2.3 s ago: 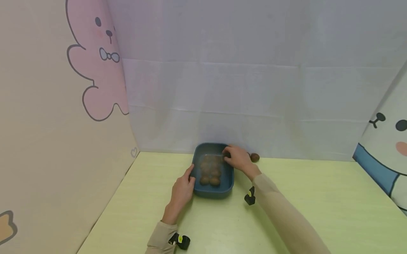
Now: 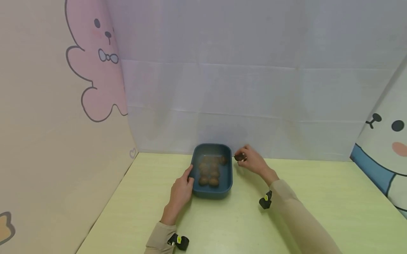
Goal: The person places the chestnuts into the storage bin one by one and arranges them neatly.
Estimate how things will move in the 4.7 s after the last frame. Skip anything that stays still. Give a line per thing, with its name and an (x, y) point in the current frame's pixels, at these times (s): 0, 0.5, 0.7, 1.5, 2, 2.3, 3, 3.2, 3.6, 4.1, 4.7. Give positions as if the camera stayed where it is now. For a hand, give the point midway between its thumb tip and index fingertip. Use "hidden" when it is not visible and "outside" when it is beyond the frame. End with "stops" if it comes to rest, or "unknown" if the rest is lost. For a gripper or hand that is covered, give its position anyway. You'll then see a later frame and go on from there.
brown chestnut: (238, 157) (235, 155) (233, 154) (223, 159) (224, 160) (224, 160) (222, 166) stops
right hand: (236, 160) (231, 157) (230, 155) (220, 161) (220, 164) (220, 163) (239, 152) (242, 152) (245, 158) (247, 165) (244, 161)

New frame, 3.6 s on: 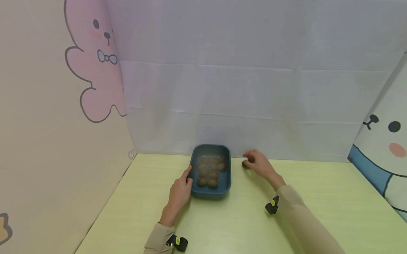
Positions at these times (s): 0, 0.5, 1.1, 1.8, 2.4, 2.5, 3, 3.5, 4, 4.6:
brown chestnut: (245, 164) (247, 165) (245, 160) (240, 162) (239, 167) (239, 166) (235, 166) (234, 165) (230, 163) (225, 165)
right hand: (243, 159) (246, 166) (243, 161) (239, 162) (238, 168) (238, 167) (234, 166) (234, 166) (229, 164) (222, 166)

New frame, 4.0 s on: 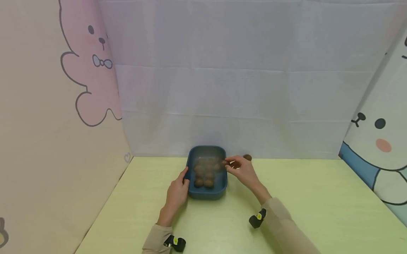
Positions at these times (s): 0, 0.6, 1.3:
right hand: (225, 164) (218, 166) (217, 169)

